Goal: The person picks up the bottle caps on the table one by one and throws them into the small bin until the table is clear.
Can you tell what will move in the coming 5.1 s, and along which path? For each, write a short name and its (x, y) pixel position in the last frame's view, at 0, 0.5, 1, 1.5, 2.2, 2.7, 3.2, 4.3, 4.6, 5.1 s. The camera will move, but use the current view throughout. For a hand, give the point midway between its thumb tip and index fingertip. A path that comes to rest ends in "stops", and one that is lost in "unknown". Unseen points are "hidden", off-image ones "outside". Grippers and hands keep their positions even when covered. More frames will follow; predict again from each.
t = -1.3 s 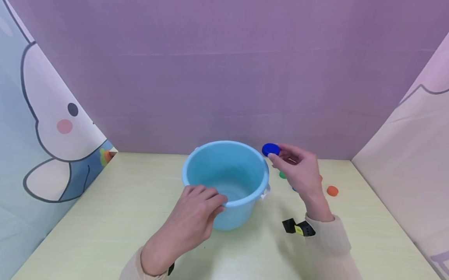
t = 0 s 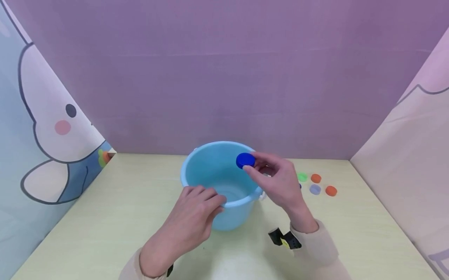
dark blue bottle cap: (246, 160) (241, 169) hidden hidden hidden hidden hidden hidden hidden hidden

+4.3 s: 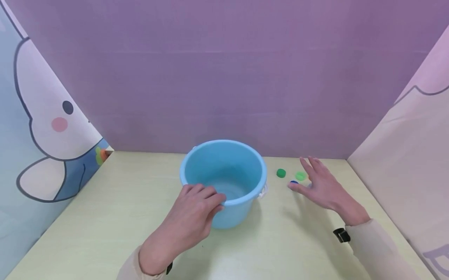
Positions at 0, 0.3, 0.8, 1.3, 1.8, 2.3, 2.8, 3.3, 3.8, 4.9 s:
right hand: (295, 172) (303, 172) (316, 175) (324, 175) (332, 178) (334, 184) (329, 187) (329, 190) (328, 191) (325, 182)

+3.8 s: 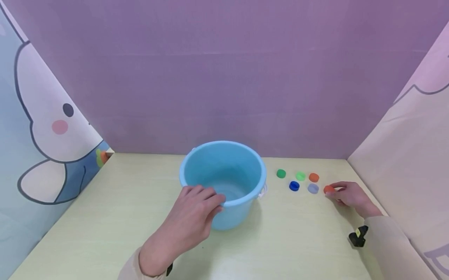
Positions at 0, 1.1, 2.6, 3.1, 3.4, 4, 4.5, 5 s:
orange bottle cap: (329, 190) (326, 182) (304, 169) (297, 168) (293, 168) (285, 166) (280, 164) (273, 162)
right hand: (328, 191) (325, 182) (304, 170) (297, 170) (292, 170) (284, 169) (279, 167) (272, 164)

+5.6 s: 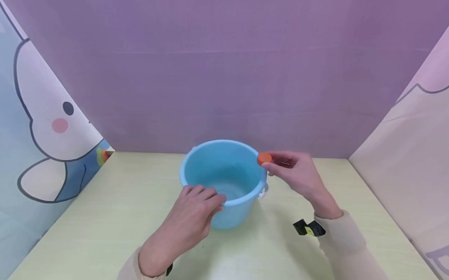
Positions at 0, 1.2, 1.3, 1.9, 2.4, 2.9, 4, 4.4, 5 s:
orange bottle cap: (265, 159) (244, 157) (243, 157) (242, 158) (240, 159) (240, 159) (237, 197) stops
right hand: (262, 162) (243, 161) (242, 161) (241, 162) (239, 163) (238, 164) (241, 163) (247, 162) (261, 162)

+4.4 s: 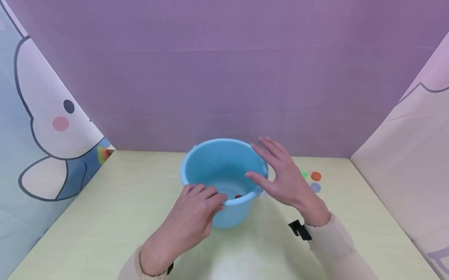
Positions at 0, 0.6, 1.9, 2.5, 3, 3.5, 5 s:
right hand: (249, 162) (263, 162) (284, 165) (290, 170) (295, 172) (299, 169) (317, 173)

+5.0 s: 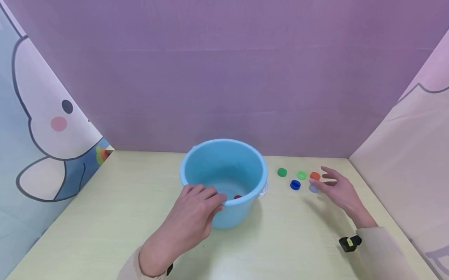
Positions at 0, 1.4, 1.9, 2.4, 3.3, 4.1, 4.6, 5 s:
translucent pale blue bottle cap: (314, 187) (314, 187) (314, 187) (314, 188) (311, 188) (308, 181) (305, 178) (301, 175)
right hand: (316, 173) (317, 182) (315, 184) (315, 187) (313, 189) (308, 180) (305, 178) (301, 176)

